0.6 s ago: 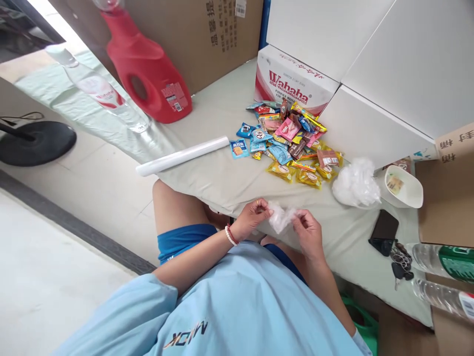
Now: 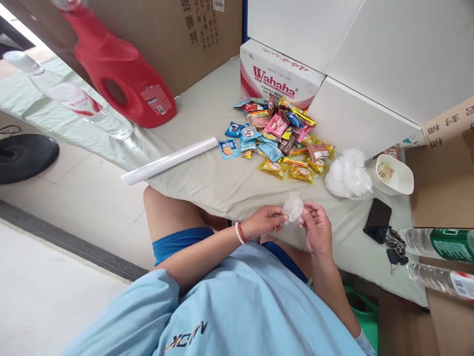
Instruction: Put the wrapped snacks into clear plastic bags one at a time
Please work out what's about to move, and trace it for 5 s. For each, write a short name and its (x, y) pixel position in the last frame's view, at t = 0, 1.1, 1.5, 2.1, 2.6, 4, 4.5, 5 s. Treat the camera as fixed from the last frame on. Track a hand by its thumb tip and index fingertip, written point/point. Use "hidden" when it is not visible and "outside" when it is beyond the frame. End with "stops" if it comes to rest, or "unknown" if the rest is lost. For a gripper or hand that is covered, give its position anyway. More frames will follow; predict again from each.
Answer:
clear plastic sheet: (293, 210) (269, 199) (278, 201) (287, 203) (285, 215) (271, 207) (293, 232) (292, 218)
left hand: (291, 215)/(286, 216) (264, 197)/(261, 209) (278, 211)/(276, 211) (277, 212)/(266, 211) (277, 205)/(270, 210) (257, 197)/(252, 198) (253, 185)/(249, 177) (277, 210)/(283, 187)
right hand: (306, 210)/(307, 208) (332, 195)/(327, 191) (284, 210)/(282, 212) (296, 211)/(295, 214) (303, 218)/(301, 217) (290, 201)/(289, 202) (306, 242)/(304, 244) (303, 237)/(300, 238)

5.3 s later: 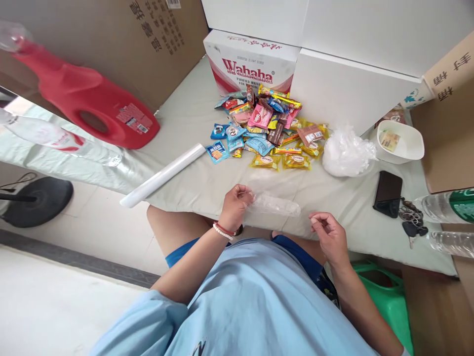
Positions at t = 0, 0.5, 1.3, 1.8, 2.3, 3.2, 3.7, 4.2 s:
clear plastic sheet: (273, 201) (281, 216) (282, 211) (274, 212) (278, 223) (273, 214) (274, 213) (284, 209)
left hand: (256, 195)/(250, 192) (278, 208)/(269, 193) (280, 202)/(274, 204) (247, 195)/(240, 204) (250, 215)/(258, 209) (246, 191)/(245, 203) (246, 187)/(246, 200) (257, 208)/(262, 199)
right hand: (313, 218)/(313, 220) (284, 208)/(282, 207) (286, 211)/(286, 213) (306, 204)/(307, 209) (301, 205)/(304, 210) (302, 210)/(299, 199) (304, 202)/(304, 204) (311, 187)/(312, 185)

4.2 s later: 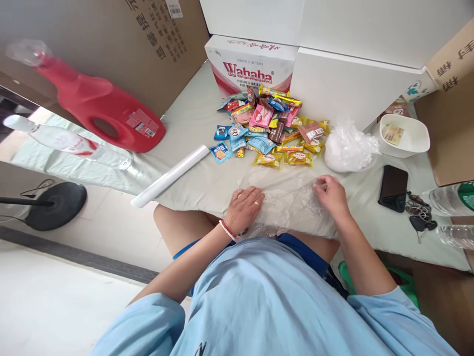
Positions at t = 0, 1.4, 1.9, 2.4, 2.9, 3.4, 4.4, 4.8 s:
clear plastic sheet: (287, 206) (275, 204) (271, 202) (267, 201) (275, 205) (268, 199) (263, 205) (266, 209)
dark brown snack bar: (278, 132) (276, 126) (262, 197) (269, 207) (269, 207) (263, 206) (264, 203) (270, 203)
dark brown snack bar: hidden hidden hidden hidden (255, 182) (265, 202) (265, 200) (271, 200)
left hand: (260, 205)/(265, 196) (248, 208)/(249, 181) unknown
right hand: (313, 182)/(315, 181) (283, 127)/(286, 124) (266, 210)/(258, 197) (265, 109)/(269, 100) (270, 180)/(261, 179) (268, 214)/(262, 198) (270, 210)/(262, 191) (296, 241)/(288, 228)

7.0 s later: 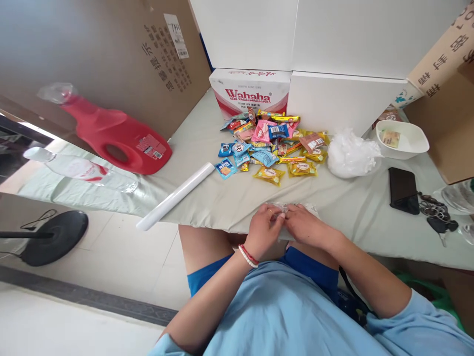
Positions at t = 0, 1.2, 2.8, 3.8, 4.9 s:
clear plastic sheet: (287, 212) (265, 206) (395, 138) (379, 145) (379, 145)
dark brown snack bar: hidden (267, 208) (395, 139) (380, 146) (380, 146)
dark brown snack bar: hidden (266, 204) (396, 135) (381, 144) (381, 144)
left hand: (279, 215)/(281, 214) (260, 210)/(265, 206) (252, 209)/(255, 207) (277, 219)/(277, 222) (264, 216)/(269, 219)
right hand: (286, 228)/(279, 228) (273, 204)/(274, 204) (401, 134)/(404, 136) (276, 224)/(277, 217) (287, 214)/(289, 216)

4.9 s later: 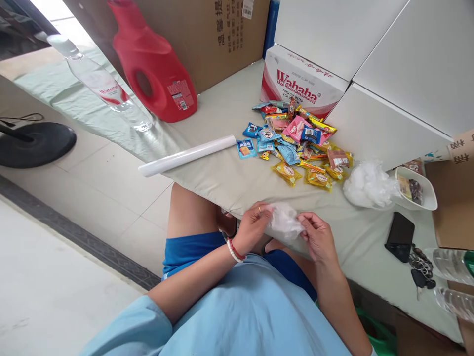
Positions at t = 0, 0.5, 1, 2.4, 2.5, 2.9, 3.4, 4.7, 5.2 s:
clear plastic sheet: (284, 221) (285, 225) (291, 226) (291, 214) (291, 212) (298, 206) (303, 217) (290, 223) (283, 212)
left hand: (275, 211)/(277, 216) (277, 210)/(274, 219) (295, 227)/(284, 226) (271, 202)/(269, 210) (270, 201)/(268, 209) (273, 202)/(270, 207) (282, 217)/(274, 213) (275, 224)/(284, 220) (269, 215)/(274, 202)
right hand: (298, 217)/(296, 220) (300, 224)/(296, 222) (296, 226)/(293, 227) (293, 223)/(291, 225) (296, 222)/(294, 223) (305, 216)/(300, 214) (282, 222)/(282, 227) (311, 190)/(311, 195) (301, 232)/(296, 217)

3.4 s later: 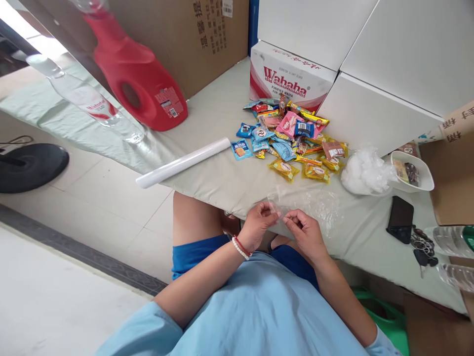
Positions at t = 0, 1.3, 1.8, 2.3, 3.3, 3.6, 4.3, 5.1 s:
clear plastic sheet: (304, 211) (292, 217) (284, 207) (283, 206) (271, 204) (271, 203) (272, 215) (262, 210)
pink snack packet: (289, 124) (289, 124) (289, 124) (289, 124) (289, 124) (289, 124) (269, 185) (289, 197)
dark blue snack packet: (304, 129) (304, 129) (304, 129) (304, 129) (294, 126) (292, 144) stops
left hand: (283, 212)/(276, 210) (277, 220)/(286, 216) (271, 212)/(275, 199) (260, 210)/(274, 201) (243, 221)/(252, 186) (241, 220)/(253, 186) (243, 221)/(254, 186) (246, 201)/(251, 184)
right hand: (284, 218)/(284, 223) (309, 184)/(310, 188) (303, 225)/(298, 211) (298, 217)/(289, 210) (301, 121)/(298, 123) (296, 138)/(295, 133) (282, 188)/(286, 193) (287, 205)/(287, 188)

